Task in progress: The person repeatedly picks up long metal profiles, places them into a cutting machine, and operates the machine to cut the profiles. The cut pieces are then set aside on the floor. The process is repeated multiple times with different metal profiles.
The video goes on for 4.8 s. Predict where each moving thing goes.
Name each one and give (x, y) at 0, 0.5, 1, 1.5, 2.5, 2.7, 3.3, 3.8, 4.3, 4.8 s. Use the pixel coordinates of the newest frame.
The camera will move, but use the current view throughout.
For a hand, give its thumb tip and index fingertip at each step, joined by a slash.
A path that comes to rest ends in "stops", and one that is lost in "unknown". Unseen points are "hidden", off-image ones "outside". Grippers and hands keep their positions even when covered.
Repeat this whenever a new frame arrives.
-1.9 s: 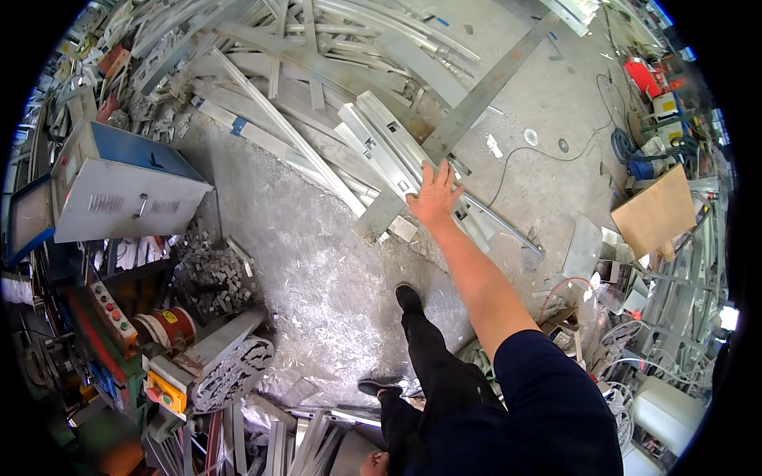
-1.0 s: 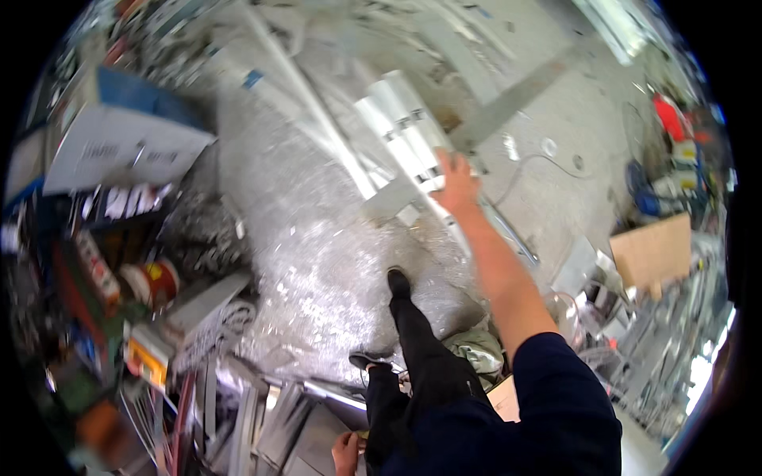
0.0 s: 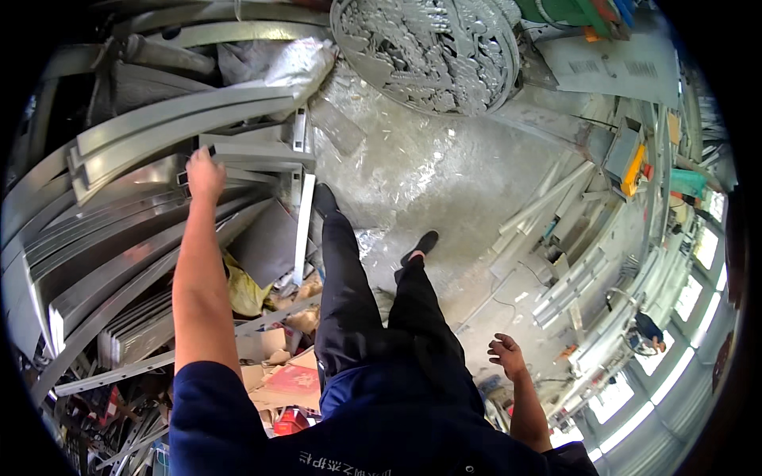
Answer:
silver square metal tube: (256, 159) (261, 173) (449, 255) (662, 84) hidden hidden hidden hidden hidden hidden
left hand: (218, 163)/(204, 144) (240, 185)/(236, 185) (340, 345)/(340, 333) (528, 186)/(523, 166) outside outside unknown
right hand: (494, 344)/(495, 336) (489, 348)/(490, 340) (458, 272)/(455, 247) (599, 41)/(573, 32) outside (645, 161)/(656, 158) (616, 188)/(633, 187) (616, 186)/(627, 186) (608, 177)/(629, 185) (605, 172)/(622, 177)

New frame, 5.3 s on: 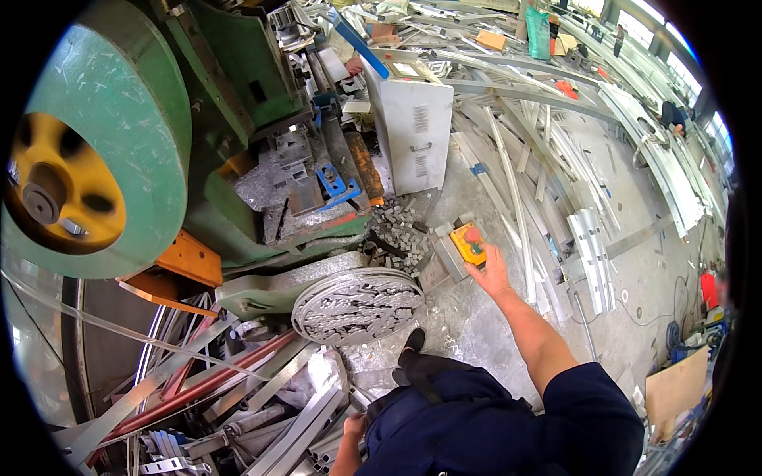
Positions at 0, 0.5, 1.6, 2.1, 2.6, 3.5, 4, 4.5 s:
silver square metal tube: (298, 171) (298, 171) (298, 171) (298, 171) (306, 172) (318, 222) (362, 378) (492, 323)
left hand: (366, 412)/(364, 415) (353, 387)/(354, 389) (356, 410)/(358, 413) (334, 386)/(340, 395) (321, 242)/(307, 244) (339, 310)/(325, 305) (393, 420)/(373, 412) (477, 407)/(450, 402)
right hand: (469, 266)/(481, 247) (468, 266)/(480, 248) (478, 275)/(493, 258) (475, 370)/(482, 366) (336, 234)/(336, 246) (307, 277)/(308, 286) (359, 408)/(359, 411) (472, 347)/(446, 348)

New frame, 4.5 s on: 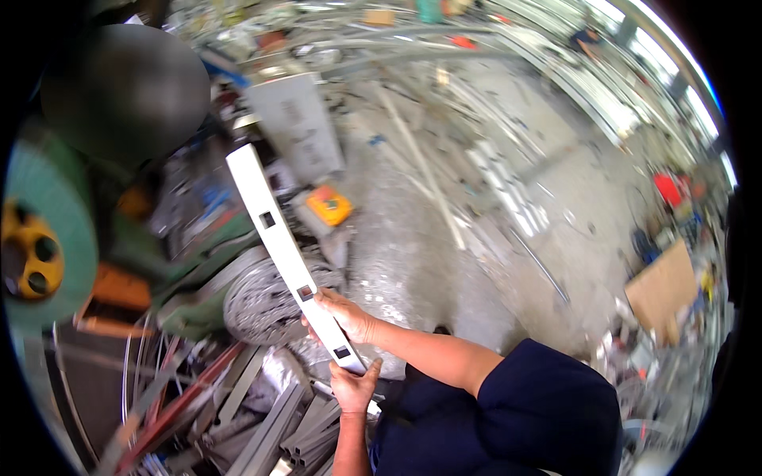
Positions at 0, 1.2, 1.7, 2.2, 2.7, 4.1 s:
silver square metal tube: (292, 262) (488, 177) (501, 192) stops
silver square metal tube: hidden hidden hidden hidden (330, 435) (226, 263)
left hand: (379, 362)/(349, 362) (454, 338)/(449, 341) (435, 380)/(426, 384) (311, 459)/(307, 463) (332, 446)/(327, 450) (301, 335)/(270, 333)
right hand: (317, 296)/(305, 305) (502, 204)/(505, 189) (496, 277)/(491, 267) (500, 345)/(504, 338) (493, 363)/(498, 357) (248, 293)/(252, 290)

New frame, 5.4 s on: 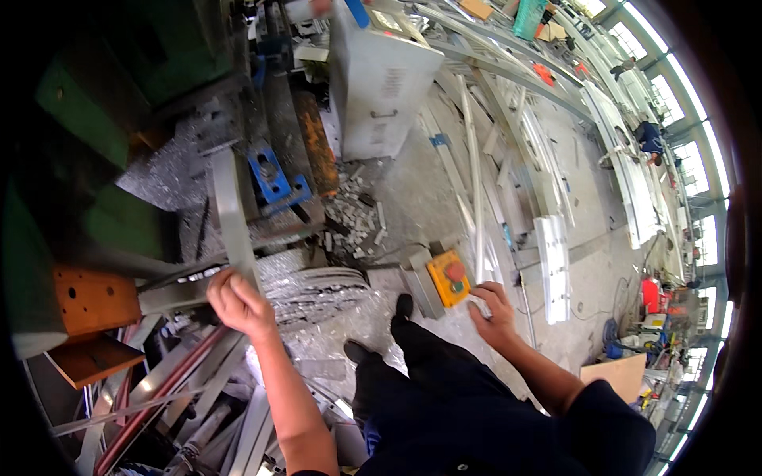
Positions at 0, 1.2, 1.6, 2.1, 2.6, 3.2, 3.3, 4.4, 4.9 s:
silver square metal tube: (233, 217) (233, 221) (233, 221) (233, 221) (233, 221) (233, 221) (233, 221) (269, 198) (250, 224)
left hand: (234, 278)/(238, 275) (307, 347)/(300, 345) (353, 418)/(348, 419) (315, 349)/(312, 348) (338, 425)/(338, 425) (309, 384)/(307, 382) (304, 380)/(302, 379) (251, 254)/(227, 261) (252, 280)/(233, 276)
right hand: (471, 306)/(474, 293) (442, 303)/(461, 279) (444, 302)/(461, 280) (442, 298)/(463, 271) (447, 298)/(466, 275) (450, 317)/(470, 296) (452, 325)/(470, 305) (263, 262)/(266, 269) (220, 264)/(214, 267)

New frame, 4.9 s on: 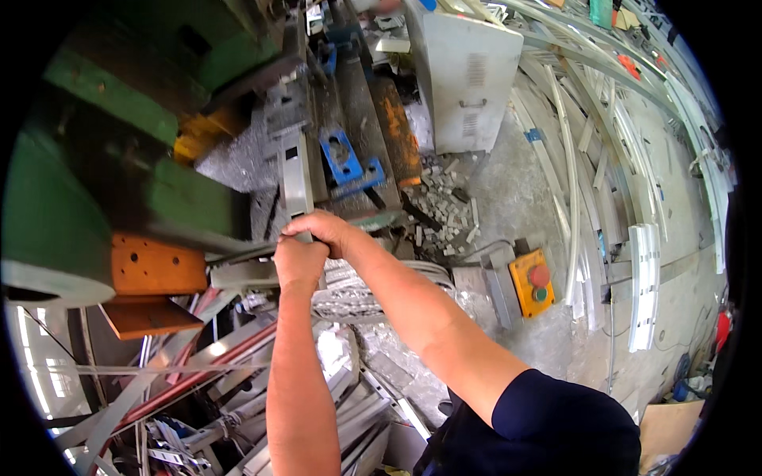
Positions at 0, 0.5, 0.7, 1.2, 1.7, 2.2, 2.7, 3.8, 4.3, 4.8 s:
silver square metal tube: (296, 187) (301, 252) (311, 244) (303, 242) (306, 229) (304, 213) (317, 353) (647, 281) (636, 287) (636, 287)
left hand: (321, 257)/(303, 252) (327, 310)/(314, 305) (348, 314)/(325, 308) (347, 310)/(330, 312) (347, 333)/(337, 315) (343, 317)/(335, 304) (380, 433)/(362, 418) (470, 448)/(460, 443) (531, 429)/(521, 430) (411, 467)/(398, 466)
right hand: (289, 237)/(285, 241) (299, 290)/(296, 294) (306, 250)/(302, 256) (298, 247)/(305, 257) (295, 267)/(313, 260) (288, 255)/(299, 252) (331, 403)/(334, 386) (634, 327)/(645, 314) (634, 314)/(649, 300) (588, 375)/(593, 360)

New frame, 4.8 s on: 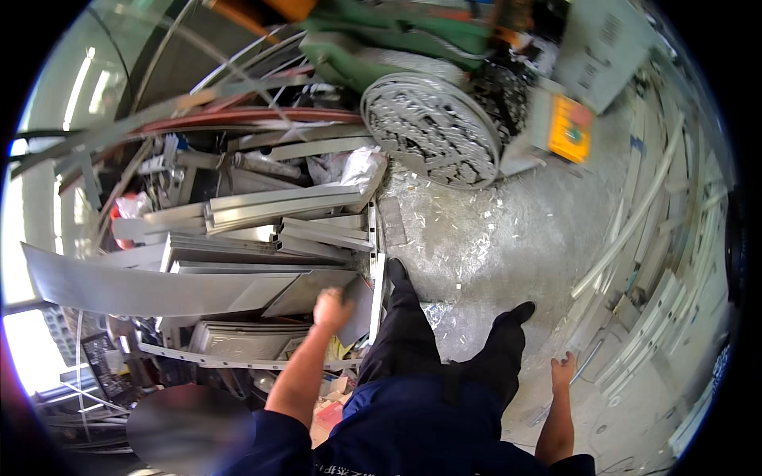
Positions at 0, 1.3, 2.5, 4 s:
silver square metal tube: (326, 236) (335, 213) outside hidden
left hand: (350, 302)/(339, 293) (283, 260)/(276, 242) (381, 62)/(375, 56) (383, 144)/(389, 131)
right hand: (554, 360)/(568, 350) (334, 224)/(347, 224) (400, 19)/(434, 16) (538, 162)/(574, 151)

